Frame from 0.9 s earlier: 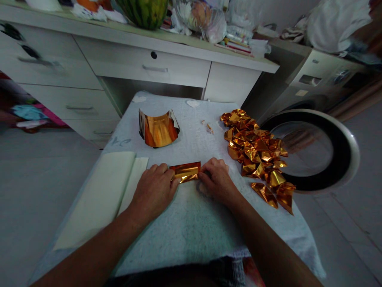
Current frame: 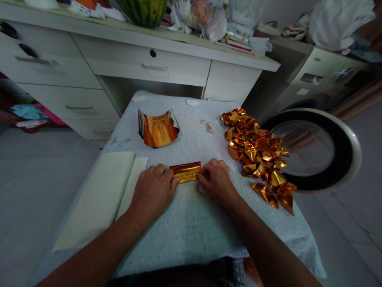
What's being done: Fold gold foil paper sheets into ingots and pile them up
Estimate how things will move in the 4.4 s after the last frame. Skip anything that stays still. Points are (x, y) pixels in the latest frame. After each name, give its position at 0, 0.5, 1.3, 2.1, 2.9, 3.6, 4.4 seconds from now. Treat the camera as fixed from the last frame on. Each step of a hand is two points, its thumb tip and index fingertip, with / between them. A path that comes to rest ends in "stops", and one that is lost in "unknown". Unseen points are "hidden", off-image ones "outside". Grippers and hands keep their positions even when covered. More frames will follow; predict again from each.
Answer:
left hand: (177, 178)/(170, 180) (177, 181)/(183, 177) (168, 196)/(180, 190) (166, 196)/(176, 189) (164, 195)/(174, 189) (164, 196)/(174, 191) (178, 180)/(175, 185)
right hand: (200, 175)/(201, 178) (200, 174)/(204, 172) (188, 177)/(191, 175) (186, 178)/(194, 174) (201, 176)/(209, 173) (211, 171)/(205, 164) (195, 170)/(194, 165)

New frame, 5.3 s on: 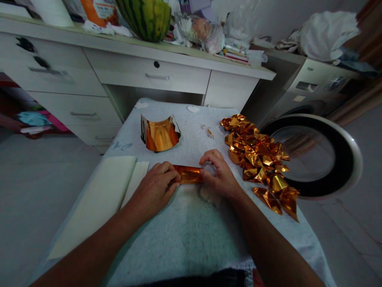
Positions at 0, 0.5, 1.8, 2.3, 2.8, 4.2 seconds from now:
gold foil sheet with white back: (189, 175) (189, 173) (184, 176) (185, 168) (171, 162) (188, 174)
left hand: (176, 182)/(179, 185) (177, 180)/(178, 182) (171, 162)/(174, 155) (187, 180)/(190, 173) (187, 176)/(179, 165) (173, 170)/(177, 171)
right hand: (203, 170)/(201, 165) (194, 182)/(194, 171) (196, 173)/(190, 165) (190, 171)/(190, 168) (186, 185)/(178, 167) (201, 165)/(203, 160)

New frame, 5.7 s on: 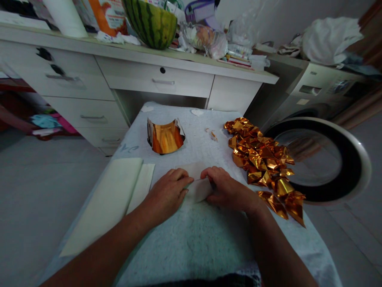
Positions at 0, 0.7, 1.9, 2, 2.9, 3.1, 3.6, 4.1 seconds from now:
gold foil sheet with white back: (196, 183) (191, 183) (189, 177) stops
left hand: (185, 190)/(195, 183) (183, 185)/(193, 178) (177, 181)/(173, 175) (177, 180)/(172, 178) (179, 181)/(174, 178) (178, 180)/(174, 173) (178, 179)/(176, 172) (178, 180)/(178, 173)
right hand: (211, 198)/(203, 183) (205, 191)/(201, 193) (202, 178)/(201, 179) (202, 178)/(201, 179) (202, 178)/(201, 179) (202, 179)/(201, 179) (198, 179)/(200, 178) (196, 178)/(200, 179)

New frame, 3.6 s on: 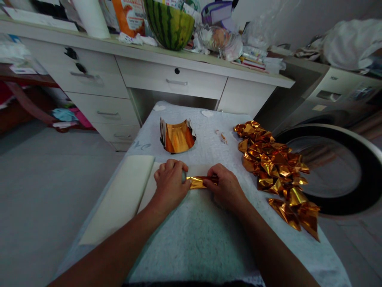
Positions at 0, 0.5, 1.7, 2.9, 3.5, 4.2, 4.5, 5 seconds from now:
left hand: (187, 179)/(186, 172) (188, 180)/(188, 173) (187, 180)/(186, 172) (189, 180)/(193, 180) (197, 195)/(201, 187) (202, 203)/(202, 185) (198, 210)/(198, 189) (190, 210)/(191, 191)
right hand: (207, 180)/(209, 180) (205, 179)/(209, 180) (206, 179)/(209, 180) (207, 178)/(208, 180) (210, 178)/(209, 178) (205, 181)/(204, 182) (203, 180)/(203, 179) (191, 183)/(202, 178)

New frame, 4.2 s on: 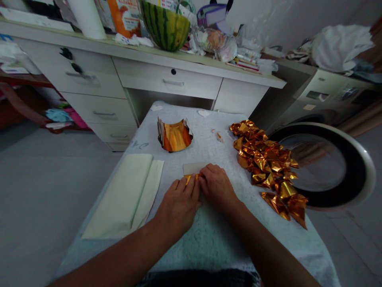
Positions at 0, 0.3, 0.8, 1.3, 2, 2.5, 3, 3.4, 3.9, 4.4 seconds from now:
left hand: (199, 198)/(199, 181) (195, 205)/(195, 186) (188, 205)/(188, 187) (189, 206)/(192, 187) (187, 207)/(189, 189) (193, 199)/(193, 191) (195, 185)/(196, 183) (186, 183)/(191, 181) (192, 181)/(198, 173) (194, 189)/(198, 184)
right hand: (201, 177)/(201, 179) (199, 177)/(200, 176) (189, 180)/(199, 175) (194, 181)/(200, 176) (212, 180)/(207, 172) (222, 177)/(218, 166) (213, 183)/(205, 181) (213, 181)/(206, 180) (213, 183)/(206, 181) (206, 186)/(203, 187)

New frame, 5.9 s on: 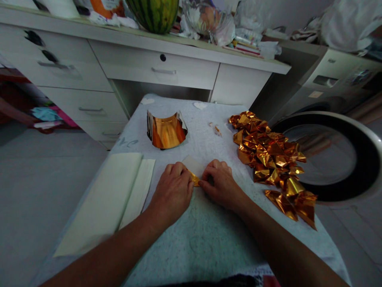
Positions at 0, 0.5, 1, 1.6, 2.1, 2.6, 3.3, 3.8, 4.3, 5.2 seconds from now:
left hand: (191, 181)/(191, 185) (190, 181)/(192, 184) (190, 182)/(200, 181) (189, 183)/(198, 180) (186, 184)/(198, 180) (186, 184)/(199, 180) (181, 170)/(185, 156) (182, 172)/(182, 156) (186, 174)/(184, 155) (188, 182)/(194, 165)
right hand: (202, 182)/(204, 183) (201, 181)/(203, 183) (202, 181)/(204, 177) (196, 181)/(203, 174) (204, 182)/(206, 167) (209, 178)/(210, 167) (200, 182)/(204, 168) (203, 182)/(205, 160) (207, 175)/(211, 153) (209, 174)/(207, 165)

